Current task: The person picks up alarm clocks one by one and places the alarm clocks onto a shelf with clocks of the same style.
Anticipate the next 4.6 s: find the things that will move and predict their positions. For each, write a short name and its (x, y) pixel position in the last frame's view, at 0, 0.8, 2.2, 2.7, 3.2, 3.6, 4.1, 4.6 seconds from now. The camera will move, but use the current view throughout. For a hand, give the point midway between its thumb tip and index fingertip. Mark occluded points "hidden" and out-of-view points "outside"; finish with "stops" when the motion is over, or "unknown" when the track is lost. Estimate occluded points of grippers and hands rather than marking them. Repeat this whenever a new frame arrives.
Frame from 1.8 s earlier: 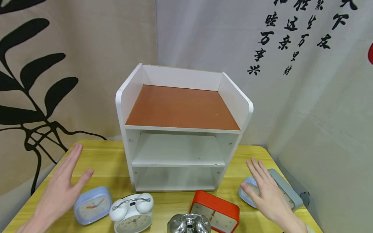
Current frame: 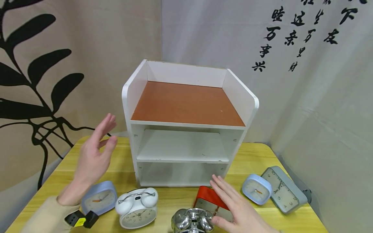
silver twin-bell alarm clock: (192, 222) (192, 222) (192, 222) (192, 221) (192, 221) (192, 221) (192, 219) (198, 207)
left hand: (112, 125) (118, 102) (130, 87) (127, 87) stops
right hand: (206, 198) (197, 210) (189, 217) (189, 219) (188, 220) (186, 220) (188, 217) (193, 202)

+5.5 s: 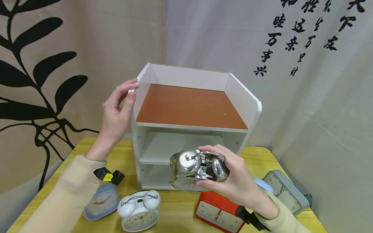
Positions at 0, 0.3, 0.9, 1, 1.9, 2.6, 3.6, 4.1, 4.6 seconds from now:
silver twin-bell alarm clock: (197, 170) (196, 158) (194, 122) (193, 114) (177, 91) (174, 90) (170, 89) stops
right hand: (193, 167) (193, 154) (193, 115) (192, 105) (175, 76) (169, 76) (164, 75) stops

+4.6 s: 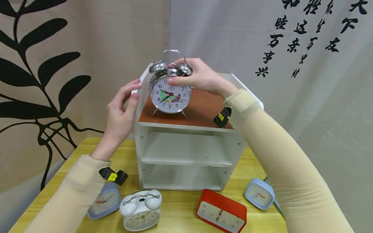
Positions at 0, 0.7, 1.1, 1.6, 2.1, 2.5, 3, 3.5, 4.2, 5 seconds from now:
right hand: (165, 75) (174, 57) (182, 59) (189, 83) (185, 124) (173, 158) (164, 184) (154, 196) (145, 200) (143, 198)

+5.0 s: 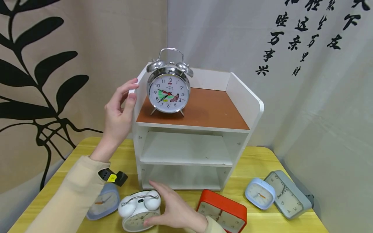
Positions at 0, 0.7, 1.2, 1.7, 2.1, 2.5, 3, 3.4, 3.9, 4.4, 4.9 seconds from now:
white twin-bell alarm clock: (140, 211) (140, 211) (140, 211) (140, 212) (140, 213) (142, 212) (149, 209) (158, 204) (169, 193) (183, 182) (195, 171)
right hand: (142, 199) (141, 203) (141, 205) (141, 205) (141, 206) (142, 205) (151, 203) (159, 200) (171, 189) (184, 178) (195, 167)

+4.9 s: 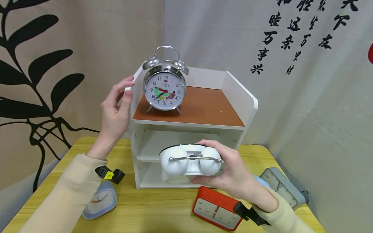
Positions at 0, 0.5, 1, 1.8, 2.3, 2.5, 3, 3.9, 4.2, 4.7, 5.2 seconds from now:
white twin-bell alarm clock: (190, 164) (203, 145) (215, 128) (227, 100) (230, 95) (229, 96) (227, 95) stops
right hand: (191, 163) (205, 146) (219, 127) (230, 96) (232, 92) (231, 93) (229, 90) (227, 91) (229, 92) (230, 88) (229, 84)

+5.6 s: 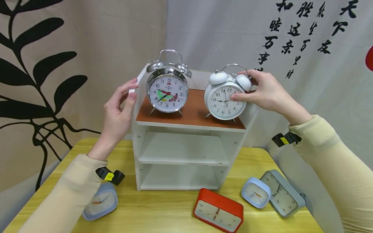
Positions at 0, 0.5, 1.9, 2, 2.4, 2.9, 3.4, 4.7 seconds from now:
right hand: (230, 88) (231, 88) (252, 86) (251, 94) (243, 121) (231, 152) (224, 165) (217, 188)

